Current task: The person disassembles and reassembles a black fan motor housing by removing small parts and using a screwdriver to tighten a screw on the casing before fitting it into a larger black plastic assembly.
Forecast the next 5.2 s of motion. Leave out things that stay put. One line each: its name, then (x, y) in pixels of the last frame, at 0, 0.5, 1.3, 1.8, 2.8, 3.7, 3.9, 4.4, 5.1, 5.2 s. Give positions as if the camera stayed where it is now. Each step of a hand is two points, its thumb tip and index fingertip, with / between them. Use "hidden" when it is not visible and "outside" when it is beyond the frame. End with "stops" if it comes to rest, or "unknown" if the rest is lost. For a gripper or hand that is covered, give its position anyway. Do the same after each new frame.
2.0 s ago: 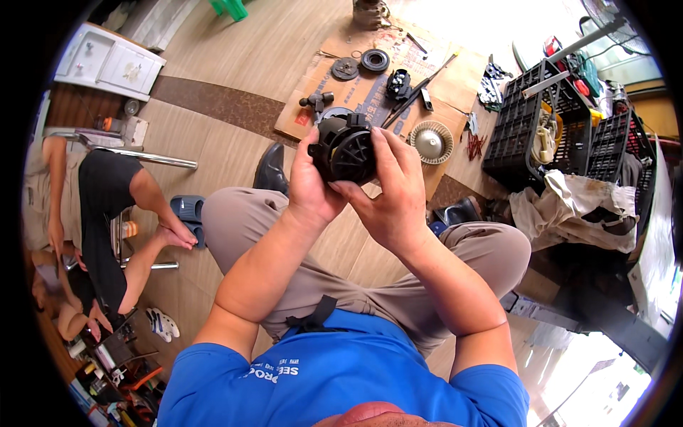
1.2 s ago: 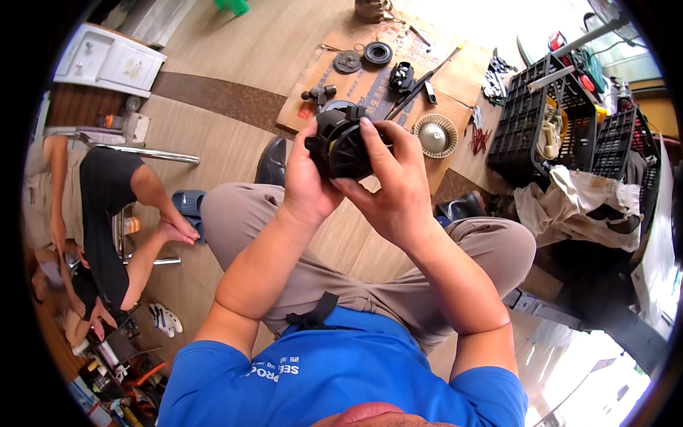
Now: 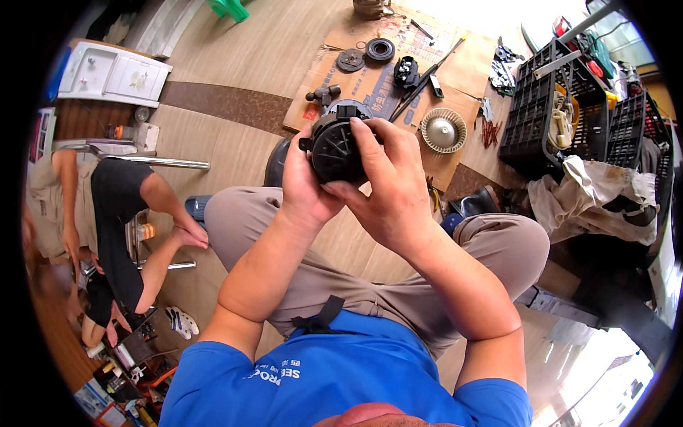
black fan motor housing: (337, 147) (306, 127) (331, 138) (326, 138) (334, 138) (324, 134) (328, 134) (343, 136) stops
left hand: (307, 127)/(348, 118) (284, 119)/(317, 106) (289, 125)/(323, 109) (302, 129)/(305, 113) (318, 132)/(294, 107) (296, 125)/(309, 110) (295, 124)/(313, 110) (299, 119)/(337, 105) (316, 114)/(343, 106) (317, 114)/(342, 108)
right hand: (343, 186)/(357, 121) (388, 135)/(415, 90) (344, 187)/(374, 113) (350, 177)/(374, 110) (366, 186)/(393, 110) (341, 170)/(369, 110) (348, 162)/(373, 105) (329, 166)/(372, 102) (344, 138)/(382, 98) (343, 138)/(381, 97)

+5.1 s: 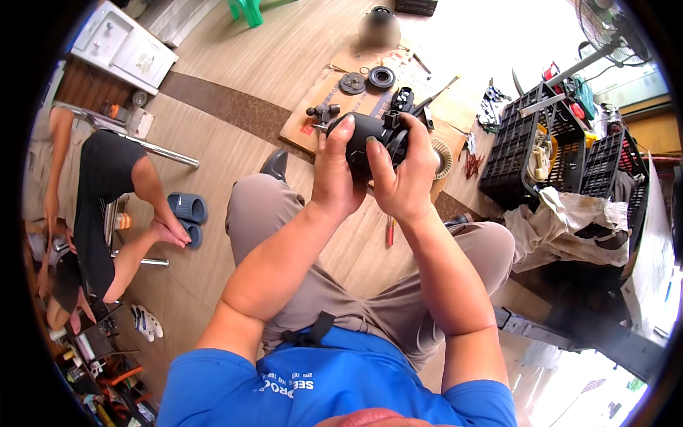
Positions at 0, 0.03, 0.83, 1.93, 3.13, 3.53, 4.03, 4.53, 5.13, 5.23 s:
black fan motor housing: (365, 141) (365, 140) (366, 137) (368, 139) (379, 147) (378, 150) (378, 160) (371, 162) (362, 169) (361, 169)
left hand: (342, 120)/(364, 118) (343, 119)/(363, 119) (342, 115)/(366, 121) (326, 115)/(365, 113) (349, 119)/(378, 119) (358, 123)/(377, 123) (362, 138)/(368, 130) (327, 126)/(379, 130) (322, 133)/(377, 138) (319, 132)/(373, 137)
right hand: (365, 144)/(400, 116) (364, 144)/(399, 115) (373, 130)/(398, 110) (403, 96)/(378, 107) (430, 104)/(388, 105) (431, 110)/(390, 104) (429, 132)/(399, 127) (380, 166)/(376, 130) (359, 199)/(375, 138) (359, 207)/(372, 139)

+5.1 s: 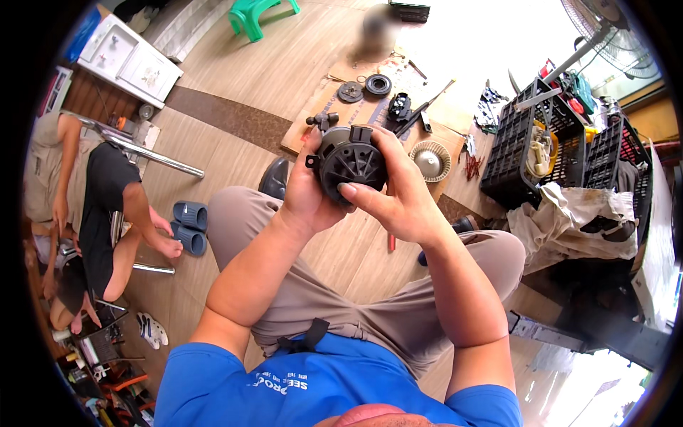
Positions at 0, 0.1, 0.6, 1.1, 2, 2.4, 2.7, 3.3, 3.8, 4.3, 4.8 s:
black fan motor housing: (349, 163) (348, 164) (347, 165) (352, 158) (344, 160) (346, 159) (346, 160) (350, 159) (352, 159) (285, 126) (213, 141)
left hand: (311, 132)/(363, 134) (308, 132)/(360, 134) (303, 129)/(360, 136) (325, 133)/(362, 142) (315, 135)/(356, 145) (321, 138)/(358, 140) (328, 146)/(347, 132) (364, 208)/(329, 116) (357, 165)/(345, 126) (246, 114)/(281, 105) (176, 113)/(209, 96)
right hand: (345, 191)/(360, 132) (345, 198)/(356, 134) (344, 168)/(349, 136) (381, 132)/(350, 139) (362, 144)/(350, 137) (369, 145)/(355, 136) (373, 149)/(354, 136) (384, 188)/(365, 128) (373, 154)/(362, 127) (419, 131)/(410, 125) (408, 209)/(412, 207)

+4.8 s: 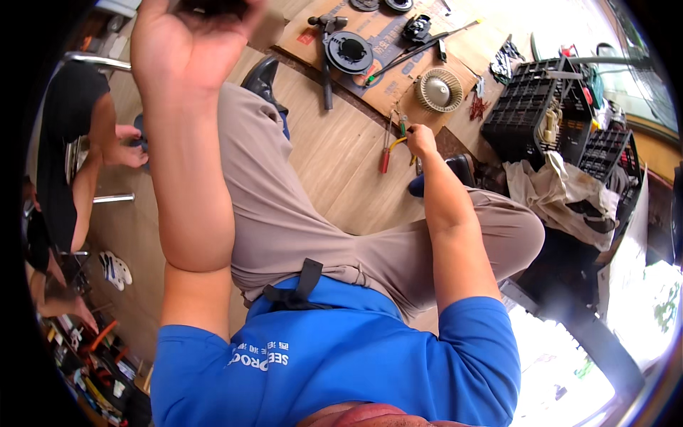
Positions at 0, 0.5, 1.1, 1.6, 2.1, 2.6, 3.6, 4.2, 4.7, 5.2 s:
black fan motor housing: (211, 5) outside outside outside outside outside outside (373, 14) (354, 17) (343, 12)
small silver screw: hidden hidden hidden outside (354, 8) hidden hidden (387, 17) (369, 27) (354, 42)
right hand: (405, 133)/(408, 131) (389, 123)/(393, 115) (391, 111)/(392, 110) (373, 5)/outside (364, 16)/(364, 3) (351, 25)/(357, 7) (368, 25)/(372, 10) (419, 35)/(417, 37) (397, 115)/(401, 112) (395, 98)/(401, 99)

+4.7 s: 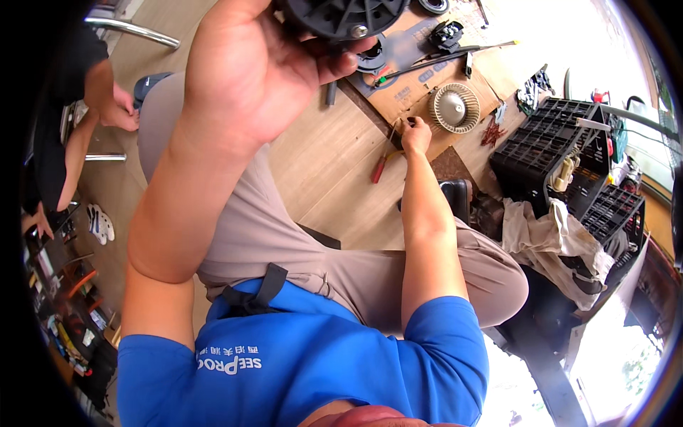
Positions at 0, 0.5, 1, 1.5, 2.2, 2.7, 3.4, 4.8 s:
black fan motor housing: (341, 15) (333, 6) (364, 13) (422, 24) outside (429, 3) (426, 62) outside
small silver screw: (360, 31) (340, 47) (360, 61) hidden hidden hidden hidden hidden
small silver screw: hidden hidden outside (476, 61) (509, 61) (497, 59) hidden hidden
left hand: outside outside outside (430, 30)/outside (476, 65)/outside (469, 78)/outside (448, 3)/(471, 4) outside
right hand: (405, 122)/(410, 120) (406, 105)/(412, 106) outside (494, 91)/(474, 93) (521, 80)/(506, 81) (499, 73)/(504, 70) (483, 14)/(500, 19) (388, 164)/(391, 167)

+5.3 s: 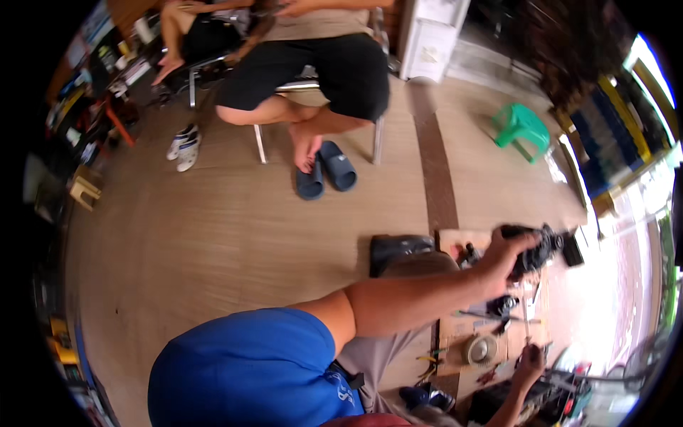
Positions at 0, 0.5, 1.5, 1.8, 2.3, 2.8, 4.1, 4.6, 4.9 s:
black fan motor housing: (531, 249) (523, 257) (525, 269) (523, 266) (521, 265) (519, 267) (520, 287) stops
red-handled screwdriver: (527, 333) (543, 348) (536, 351) (530, 347) (528, 341) (530, 342) (539, 346) stops
small silver screw: hidden (520, 279) (525, 295) (525, 297) (521, 294) (523, 299) (523, 311) (520, 311) (514, 308)
left hand: (536, 233)/(525, 233) (530, 245)/(525, 249) (534, 264)/(525, 250) (536, 275)/(522, 240) (532, 271)/(522, 241) (531, 270)/(520, 244) (534, 275)/(535, 277) (531, 279)/(531, 276) (530, 280)/(530, 276)
right hand: (519, 346)/(520, 345) (551, 379)/(569, 378) (545, 375)/(564, 374) (544, 369)/(558, 369) (542, 370)/(562, 360) (547, 368)/(568, 358) (556, 376)/(579, 361) (559, 380)/(583, 363) (561, 376)/(585, 366)

